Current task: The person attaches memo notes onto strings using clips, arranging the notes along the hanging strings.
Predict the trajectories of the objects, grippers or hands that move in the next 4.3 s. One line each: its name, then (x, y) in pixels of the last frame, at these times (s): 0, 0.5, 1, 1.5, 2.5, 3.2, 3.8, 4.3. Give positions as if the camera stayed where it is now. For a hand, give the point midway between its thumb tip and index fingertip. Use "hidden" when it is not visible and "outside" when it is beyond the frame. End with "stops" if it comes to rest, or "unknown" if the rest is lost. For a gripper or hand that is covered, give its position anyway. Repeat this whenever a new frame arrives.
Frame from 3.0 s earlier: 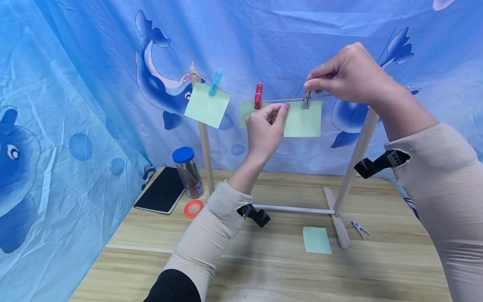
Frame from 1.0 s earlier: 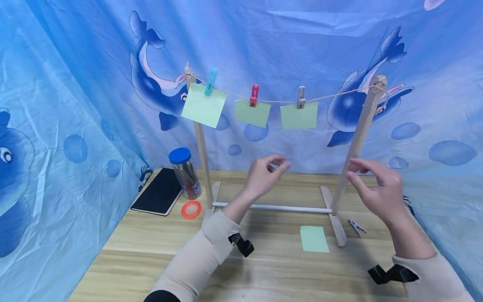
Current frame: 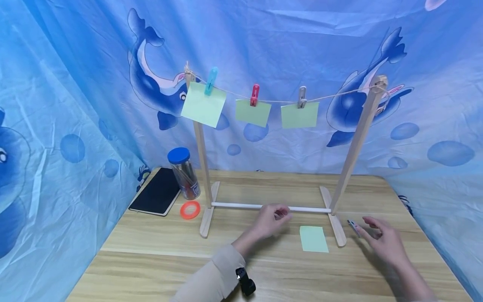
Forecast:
green memo note: (314, 239) (314, 239) (314, 239) (314, 240) (302, 216) (303, 191) (317, 171) (326, 156)
gray clothespin: (354, 226) (354, 226) (356, 227) (356, 227) (360, 223) (369, 202) (383, 175) (395, 147)
left hand: (288, 216) (295, 228) (298, 232) (298, 233) (290, 210) (290, 183) (302, 163) (309, 149)
right hand: (358, 225) (357, 234) (356, 237) (355, 236) (364, 225) (373, 204) (390, 174) (404, 144)

